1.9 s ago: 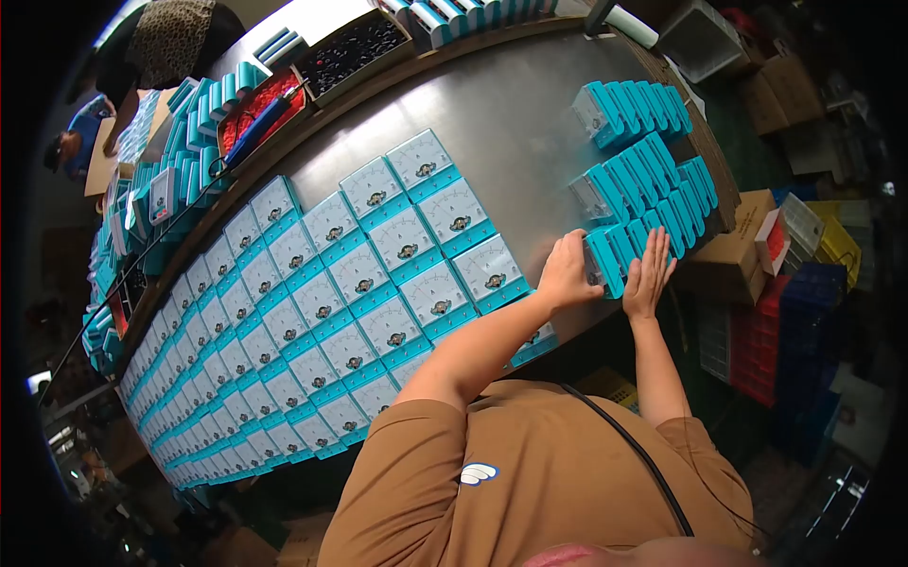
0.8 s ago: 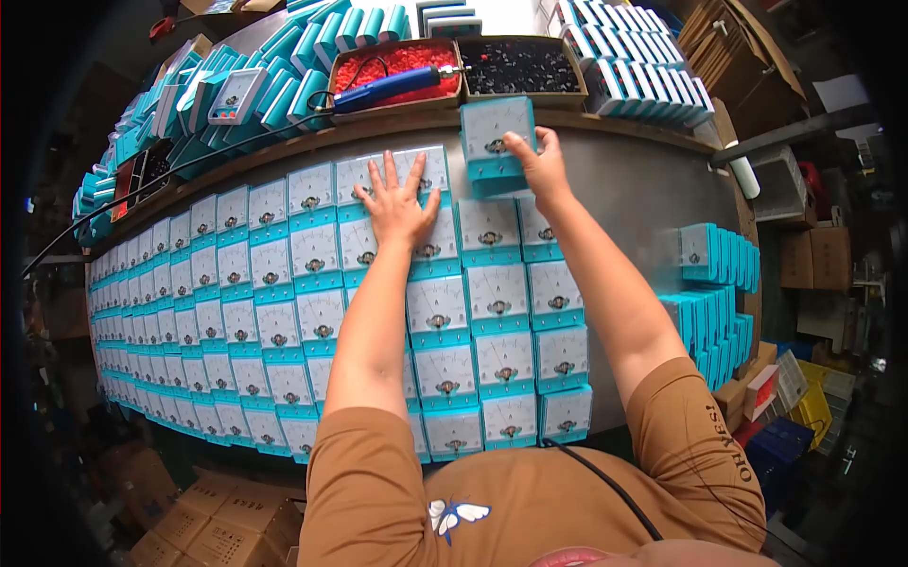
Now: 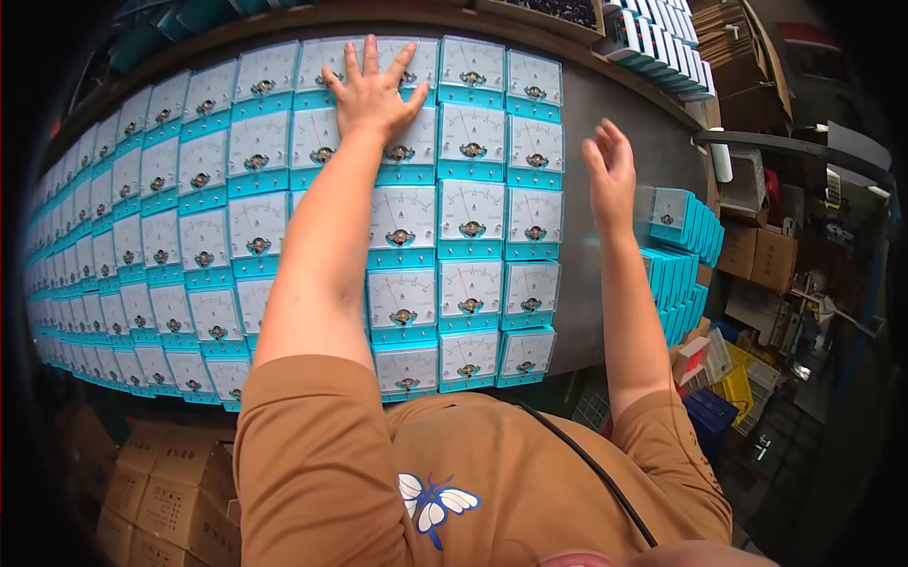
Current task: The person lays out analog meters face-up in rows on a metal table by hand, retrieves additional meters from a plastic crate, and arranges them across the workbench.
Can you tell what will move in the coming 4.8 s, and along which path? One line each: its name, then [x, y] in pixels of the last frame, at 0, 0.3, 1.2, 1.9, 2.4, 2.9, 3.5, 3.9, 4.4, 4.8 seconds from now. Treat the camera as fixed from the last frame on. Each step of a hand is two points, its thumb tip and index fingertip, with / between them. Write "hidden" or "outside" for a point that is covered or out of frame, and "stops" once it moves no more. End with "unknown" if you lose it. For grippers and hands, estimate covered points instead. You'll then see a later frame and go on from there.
teal analog meter: [645, 326] [645, 326] [645, 326] [645, 326] [623, 349] [582, 350] [566, 353] stops
teal analog meter: [668, 330] [668, 330] [668, 330] [668, 330] [668, 330] [639, 352] [628, 340] stops
teal analog meter: hidden hidden [675, 324] [675, 324] [675, 324] [631, 369] [600, 344] stops
teal analog meter: [641, 277] [641, 277] [641, 277] [641, 277] [641, 277] [641, 277] [641, 277] [643, 275] [581, 299] [581, 299]
teal analog meter: [662, 283] [662, 283] [662, 283] [662, 283] [662, 283] [662, 283] [662, 283] [662, 283] [661, 282] [600, 247]
left hand: [419, 84]/[411, 44] [437, 76]/[403, 34] [548, 390]/[561, 372] [635, 347]/[651, 314] [620, 367]/[641, 332] [581, 370]/[601, 334] [583, 367]/[604, 327] [639, 294]/[648, 253] [652, 295]/[657, 252] [584, 255]/[603, 205]
right hand: [585, 143]/[602, 124] [607, 322]/[610, 308] [676, 365]/[675, 358] [667, 328]/[690, 314] [650, 335]/[694, 318] [651, 360]/[654, 335] [634, 348]/[650, 336] [669, 281]/[692, 263] [678, 280]/[697, 263] [654, 284]/[692, 263]

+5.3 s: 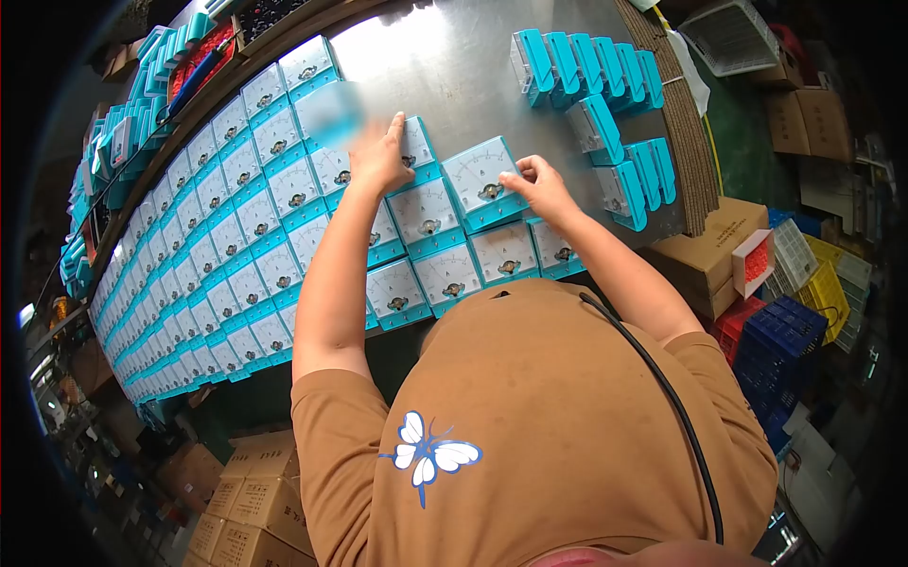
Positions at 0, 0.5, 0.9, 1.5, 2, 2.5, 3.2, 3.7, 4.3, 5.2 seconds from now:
teal analog meter: [484, 181] [459, 130] stops
teal analog meter: [494, 211] [484, 193] stops
teal analog meter: [597, 129] [597, 129] [597, 129] [597, 129] [597, 129] [597, 129] [597, 129] [597, 129] [597, 129] [553, 167]
teal analog meter: [532, 65] [532, 65] [506, 50] [381, 94] [378, 93] [378, 93] hidden hidden hidden hidden
teal analog meter: [562, 64] [562, 64] [562, 64] [436, 54] [368, 35] [360, 46] [360, 46] [360, 46] hidden hidden
teal analog meter: [586, 64] [586, 64] [586, 64] [450, 84] [437, 71] stops
teal analog meter: [610, 68] [610, 68] [610, 68] [610, 68] [610, 68] [610, 68] outside [417, 20] stops
teal analog meter: [630, 72] [630, 72] [630, 72] [630, 72] [630, 72] [623, 67] [619, 67] outside [523, 4] [551, 7]
teal analog meter: [650, 78] [650, 78] [650, 78] [650, 78] [650, 78] [647, 71] [642, 62] [491, 15] [471, 11] [471, 11]
left hand: [401, 171]/[398, 115] [436, 129]/[422, 85] [507, 67]/[482, 21] [393, 104]/[371, 72] [404, 103]/[371, 70] [402, 97]/[374, 72] [488, 2]/outside [425, 34]/[406, 3] [421, 29]/[397, 2] [575, 185]/[584, 130]
right hand: [500, 176]/[517, 163] [513, 110]/[521, 77] [542, 56]/[599, 38] [440, 48]/[463, 34] [368, 30]/[401, 20] [620, 32]/[648, 19] [608, 81]/[653, 48] outside [542, 9]/outside [645, 182]/[675, 151]

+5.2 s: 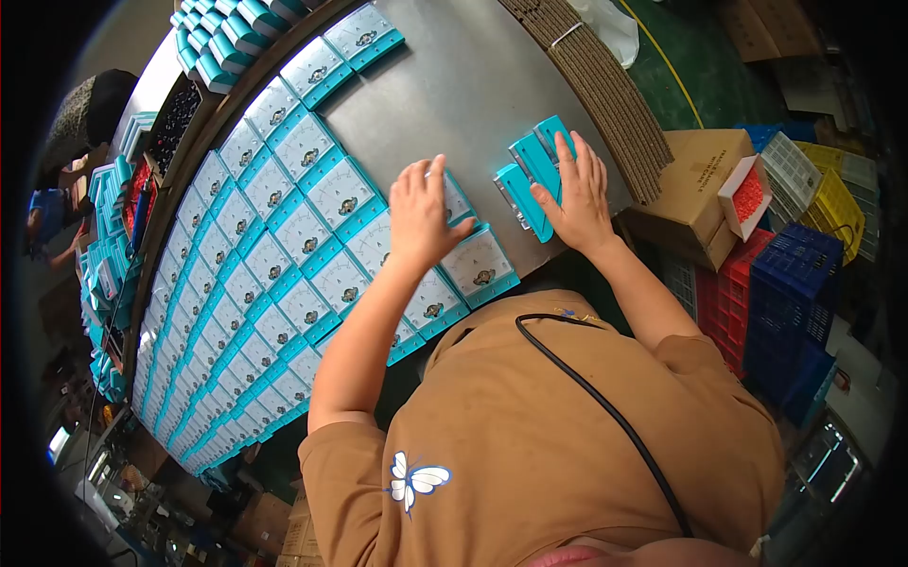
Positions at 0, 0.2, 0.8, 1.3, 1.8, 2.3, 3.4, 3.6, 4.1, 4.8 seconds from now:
teal analog meter: [524, 203] [523, 199] [451, 174] [391, 150] stops
teal analog meter: [536, 167] [536, 167] [534, 162] [533, 235] [573, 202] [577, 179] hidden hidden hidden hidden
teal analog meter: [556, 142] [556, 142] [556, 137] [545, 263] [527, 239] stops
white plastic crate: hidden hidden hidden hidden hidden [481, 512] [548, 489] [550, 467] [549, 455] [549, 455]
stack of teal meters: hidden hidden hidden hidden hidden hidden [577, 454] [577, 454] [577, 453] [524, 527]
left hand: [459, 215]/[444, 156] [519, 219]/[500, 156] [465, 197]/[412, 150] [417, 165]/[390, 121] [504, 275]/[528, 241] [501, 296]/[494, 272] [605, 452]/[619, 456] [603, 446]/[621, 447] [592, 450]/[617, 441] [545, 525]/[566, 529]
right hand: [532, 187]/[565, 132] [534, 182]/[562, 133] [519, 180]/[567, 121] [551, 231]/[555, 209] [579, 205]/[591, 165] [581, 180]/[598, 150] [497, 497]/[492, 494] [549, 488]/[539, 487] [566, 469]/[547, 471] [512, 532]/[481, 534]

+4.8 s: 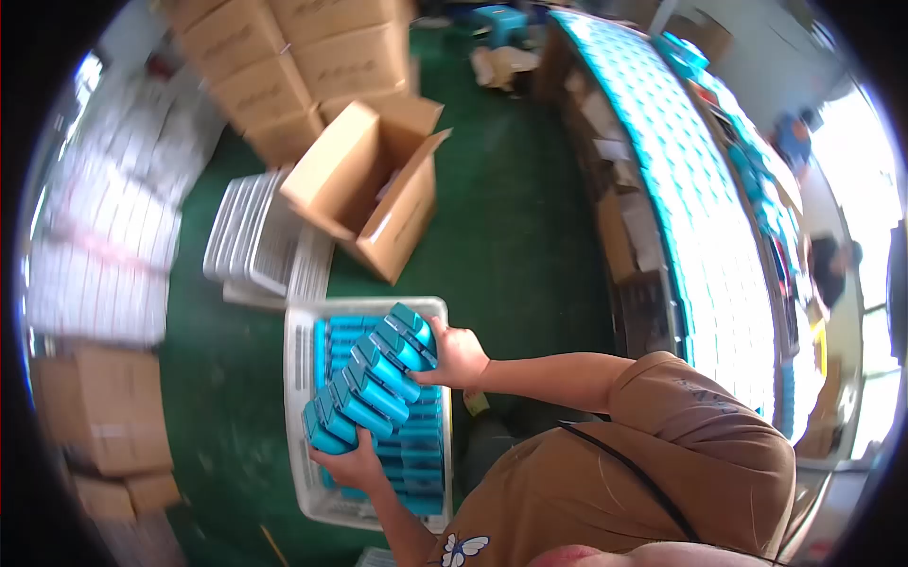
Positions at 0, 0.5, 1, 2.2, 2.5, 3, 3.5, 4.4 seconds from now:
stack of teal meters: [369, 378] [730, 336] [755, 390] [746, 378] [746, 378] [763, 381] [776, 396] [757, 378]
teal analog meter: hidden hidden hidden [761, 432] [745, 448] stops
teal analog meter: hidden hidden hidden hidden [747, 397] [751, 396] [726, 495] [714, 501]
teal analog meter: hidden hidden hidden hidden [744, 387] [748, 387] [757, 454] [715, 475]
left hand: [359, 420]/[310, 439] [720, 338]/[720, 300] [749, 383]/[755, 350] [704, 386]/[713, 354] [699, 399]/[707, 368] [752, 393]/[774, 376] [762, 458]/[778, 446] [749, 369]/[766, 353]
right hand: [414, 375]/[425, 312] [740, 376]/[762, 367] [754, 421]/[769, 429] [765, 437]/[761, 434] [752, 449]/[746, 463] [759, 401]/[771, 392] [736, 509]/[741, 505] [755, 433]/[757, 427]

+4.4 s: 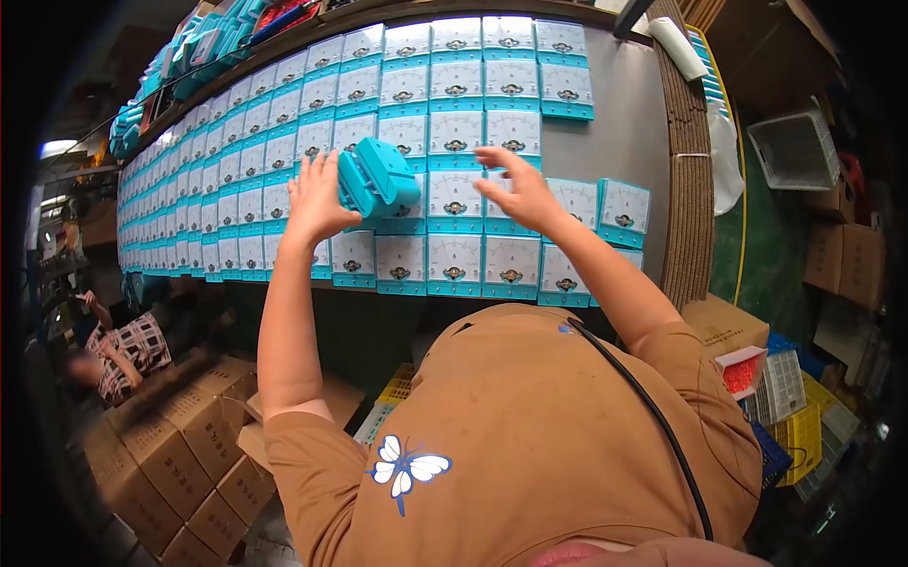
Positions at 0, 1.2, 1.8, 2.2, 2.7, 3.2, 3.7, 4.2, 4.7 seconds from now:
teal analog meter: [389, 172] [626, 152] [624, 152] [624, 152] hidden hidden hidden hidden hidden
teal analog meter: hidden [374, 187] [367, 174] [653, 97] [617, 94] hidden hidden hidden hidden
left hand: [349, 214]/[331, 155] [556, 168]/[559, 114] [374, 216]/[364, 192] [410, 263]/[406, 238] [364, 344]/[353, 331] [420, 453]/[415, 454] [439, 479]/[437, 486] [460, 498]/[465, 502] [476, 484]/[495, 494]
right hand: [477, 186]/[479, 154] [642, 171]/[660, 159] [362, 196]/[386, 175] [660, 101]/[675, 99] [626, 106]/[641, 102] [623, 86]/[639, 78] [367, 417]/[358, 408] [372, 490]/[370, 484] [457, 491]/[443, 480]

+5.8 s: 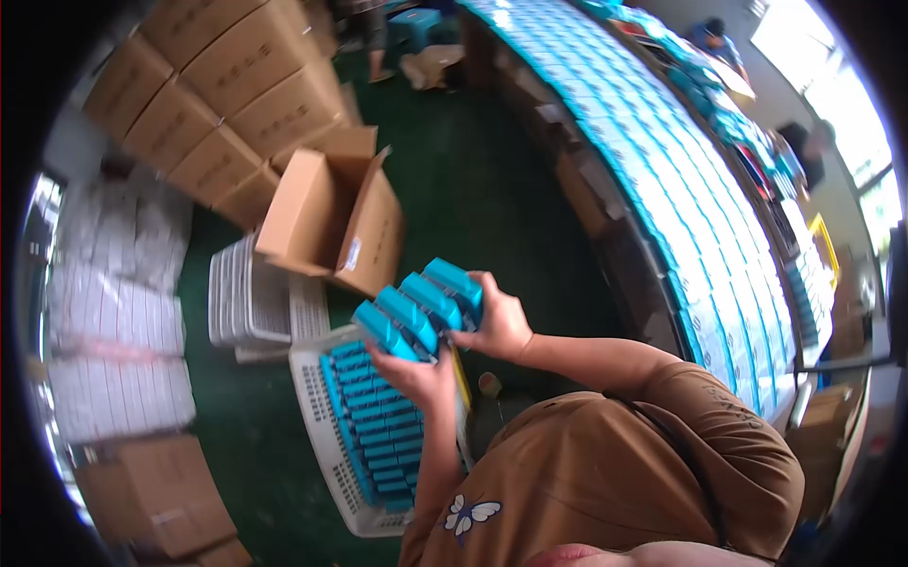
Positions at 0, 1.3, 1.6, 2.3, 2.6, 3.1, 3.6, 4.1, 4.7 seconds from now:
stack of teal meters: [420, 310] [766, 346] [764, 346] [759, 343] [756, 341] [764, 346] [746, 345] [759, 363] [771, 384]
teal analog meter: hidden hidden hidden [780, 373] [776, 421] [795, 411] stops
teal analog meter: hidden hidden hidden hidden hidden [778, 347] [769, 438] [762, 430] [788, 427]
left hand: [447, 337]/[368, 337] [758, 364]/[775, 324] [753, 361]/[772, 325] [755, 351]/[770, 325] [754, 351]/[766, 323] [759, 355]/[774, 329] [750, 358]/[758, 323] [760, 375]/[773, 345] [769, 390]/[789, 366]
right hand: [451, 333]/[469, 275] [796, 403]/[797, 403] [793, 378]/[794, 384] [784, 378]/[783, 375] [785, 428]/[781, 429] [772, 359]/[778, 350] [771, 453]/[773, 448] [765, 430]/[762, 442] [779, 415]/[792, 420]

